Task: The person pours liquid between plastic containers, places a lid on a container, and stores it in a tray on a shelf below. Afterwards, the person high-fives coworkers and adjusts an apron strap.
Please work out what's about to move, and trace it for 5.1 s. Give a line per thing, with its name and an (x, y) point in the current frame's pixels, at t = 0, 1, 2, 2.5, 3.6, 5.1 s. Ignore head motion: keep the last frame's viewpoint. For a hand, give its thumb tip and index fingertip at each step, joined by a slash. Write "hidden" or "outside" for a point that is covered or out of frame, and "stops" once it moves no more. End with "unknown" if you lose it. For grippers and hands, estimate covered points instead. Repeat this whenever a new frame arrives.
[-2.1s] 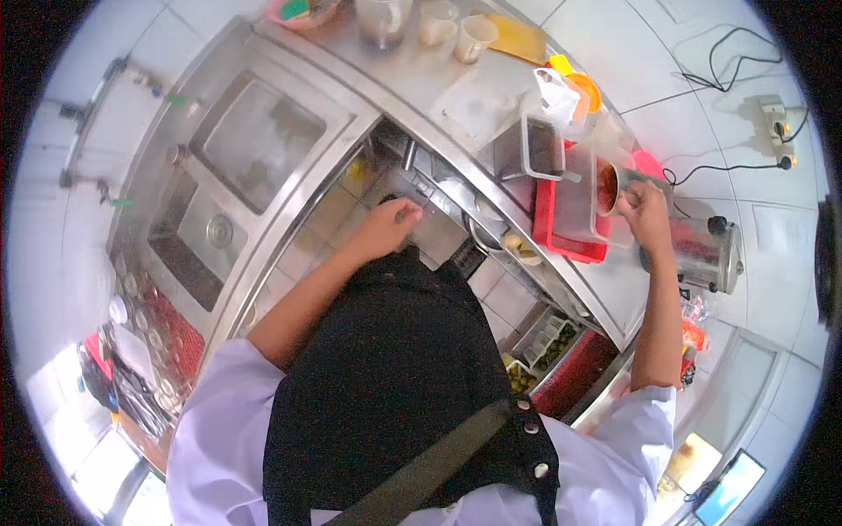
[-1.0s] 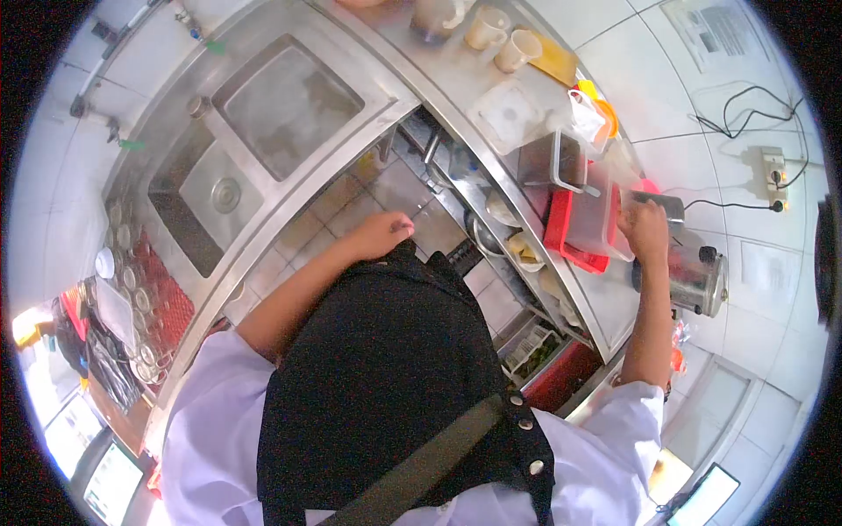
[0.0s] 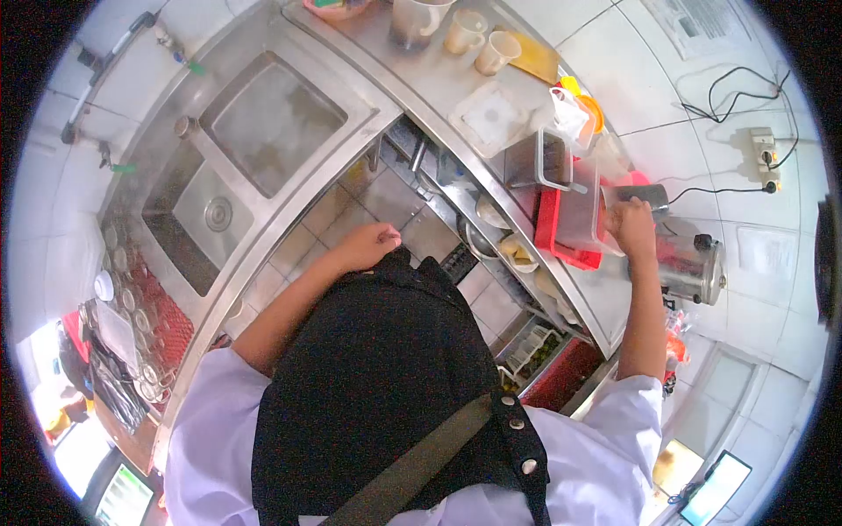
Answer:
translucent plastic measuring jug: (610, 213) (671, 236) (250, 122) (283, 84) hidden hidden
small clear container of dark liquid: (541, 159) (541, 159) (541, 159) (541, 159) (552, 161) (565, 446)
left hand: (398, 240)/(395, 236) (404, 249)/(400, 248) (313, 239)/(319, 236) (330, 153)/(338, 158) (593, 141)/(571, 138) (589, 457)/(584, 441)
right hand: (610, 216)/(618, 216) (693, 255)/(689, 255) (245, 121)/(256, 121) (296, 154)/(302, 154) (566, 189)/(567, 193) (552, 466)/(550, 467)

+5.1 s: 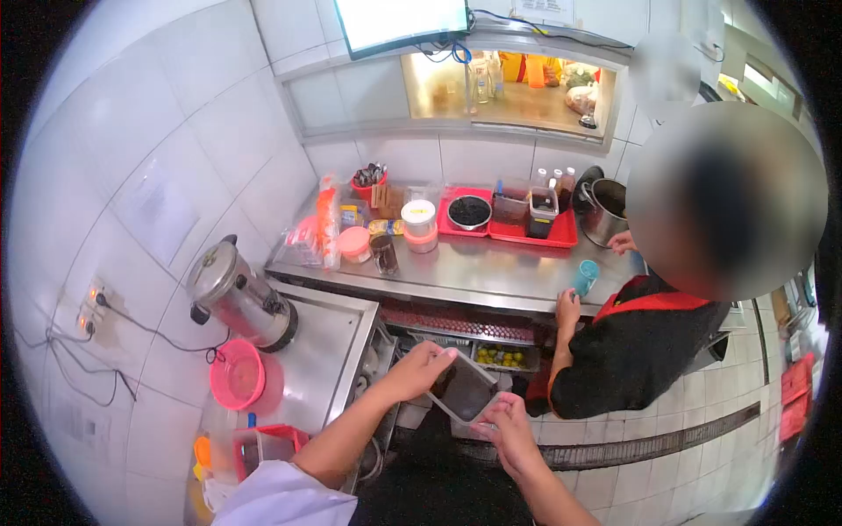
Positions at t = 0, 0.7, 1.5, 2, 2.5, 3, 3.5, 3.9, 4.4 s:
small clear container of dark liquid: (462, 387) (507, 268) (581, 203) (574, 202) stops
left hand: (454, 352)/(444, 356) (518, 221)/(507, 231) (601, 175)/(580, 188) (597, 182)/(579, 191) (590, 187)/(574, 190) (589, 189)/(572, 188) (588, 187)/(572, 189) (552, 175)/(547, 175) (591, 273)/(575, 278)
right hand: (488, 410)/(496, 395) (517, 270)/(528, 269) (590, 204)/(593, 214) (582, 202)/(580, 205) (579, 209)/(574, 213) (575, 211)/(576, 214) (570, 218)/(576, 223) (519, 263)/(518, 264) (505, 331)/(506, 336)

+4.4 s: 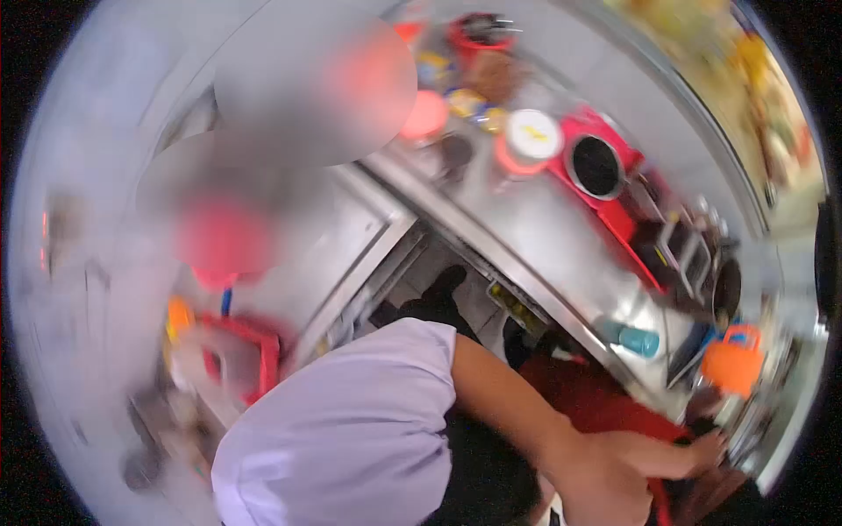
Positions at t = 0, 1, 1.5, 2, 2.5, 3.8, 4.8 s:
translucent rectangular plastic lid: hidden (209, 420) (216, 404) (201, 435) (129, 389) (195, 369) (208, 359)
left hand: outside/(595, 525) (263, 439)/(267, 439) (222, 412)/(216, 410) (213, 445)/(218, 439) (147, 400)/(141, 393) (177, 323)/(184, 324) (180, 321)/(184, 320)
right hand: (526, 398)/(524, 396) (409, 454)/(416, 448) (231, 422)/(232, 410) (213, 433)/(219, 428) (134, 381)/(145, 359) (208, 377)/(199, 357) (223, 342)/(229, 337)

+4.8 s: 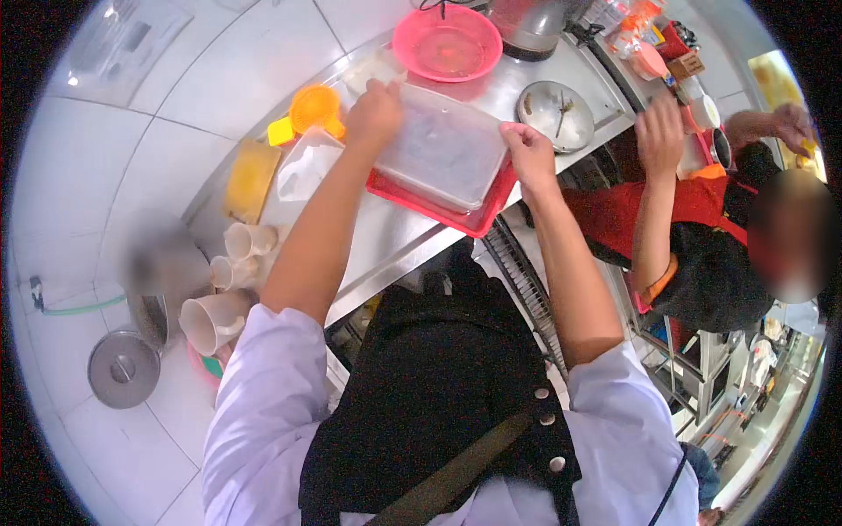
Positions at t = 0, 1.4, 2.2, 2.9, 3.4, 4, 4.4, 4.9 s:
large clear rectangular plastic tub: (441, 160) (443, 198) (450, 213) (535, 284) (564, 298) (557, 291) (575, 292) (575, 314)
red plastic tray: (445, 197) (448, 220) (456, 250) (556, 293) (584, 309) (574, 310) (595, 307) (609, 308)
translucent rectangular plastic lid: (438, 145) (442, 193) (452, 202) (538, 287) (567, 301) (558, 290) (575, 291) (580, 318)
left hand: (396, 82)/(379, 92) (398, 123)/(399, 122) (423, 121)/(416, 126) (552, 223)/(528, 217) (597, 255)/(579, 258) (581, 251)/(570, 258) (600, 242)/(588, 245) (626, 264)/(603, 266)
right hand: (503, 124)/(500, 126) (249, 234)/(236, 225) (537, 235)/(521, 226) (601, 326)/(593, 311) (613, 335)/(608, 327) (610, 331)/(604, 320) (626, 337)/(621, 323) (628, 350)/(622, 340)

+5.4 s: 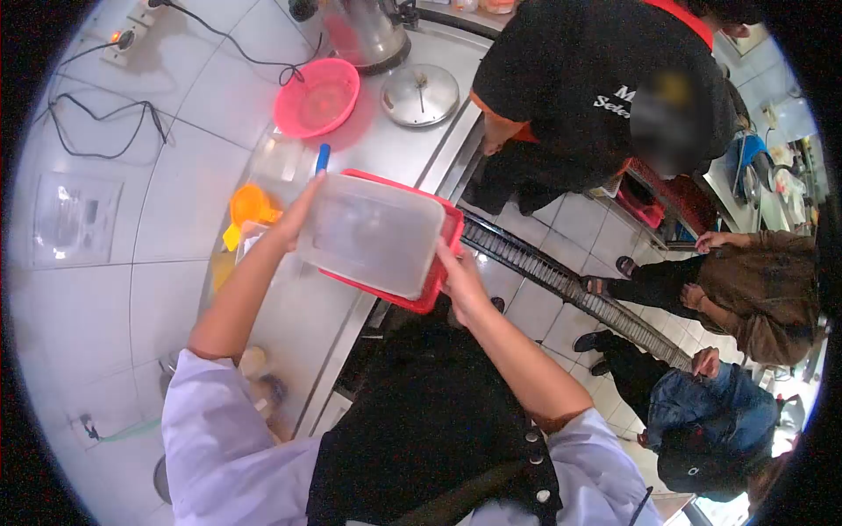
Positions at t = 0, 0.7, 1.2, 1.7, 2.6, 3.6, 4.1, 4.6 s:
large clear rectangular plastic tub: (376, 239) (325, 205) (326, 197) stops
red plastic tray: (399, 247) (374, 229) stops
translucent rectangular plastic lid: (370, 235) (305, 190) (315, 194) stops
left hand: (318, 173)/(332, 184) (284, 152)/(299, 155) (500, 326)/(523, 301) (488, 348)/(497, 333) (488, 350)/(495, 339) (507, 346)/(515, 332) (448, 288)/(457, 266) (504, 405)/(535, 373)
right hand: (440, 239)/(437, 238) (434, 306)/(448, 288) (577, 450)/(583, 435) (619, 391)/(629, 356) (680, 369)/(694, 357) (661, 376)/(663, 373) (526, 330)/(528, 330) (475, 321)/(477, 310)

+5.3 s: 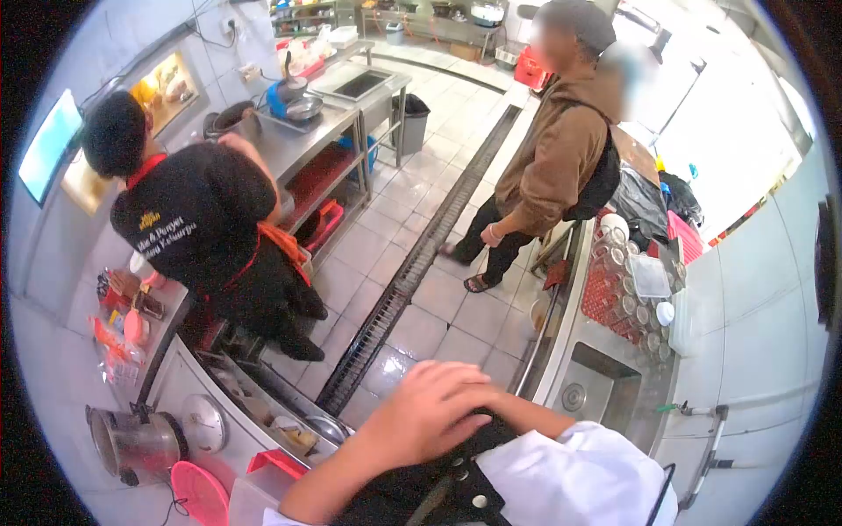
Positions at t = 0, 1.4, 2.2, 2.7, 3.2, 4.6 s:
large clear rectangular plastic tub: (261, 497) (274, 516) (284, 427) (329, 352) (321, 369) (299, 388)
red plastic tray: (279, 464) (297, 498) (303, 412) (340, 344) (330, 367) (309, 387)
translucent rectangular plastic lid: (253, 502) (267, 523) (276, 428) (326, 351) (318, 367) (295, 387)
left hand: (480, 416)/(492, 393) outside/(250, 515) (225, 444)/(250, 442) (279, 366)/(300, 363) (285, 376)/(302, 372) (271, 389)/(285, 390)
right hand: (426, 393)/(422, 391) (266, 490)/(275, 476) (294, 381)/(303, 366) (342, 315)/(345, 309) (331, 342)/(334, 338) (306, 368)/(316, 363)

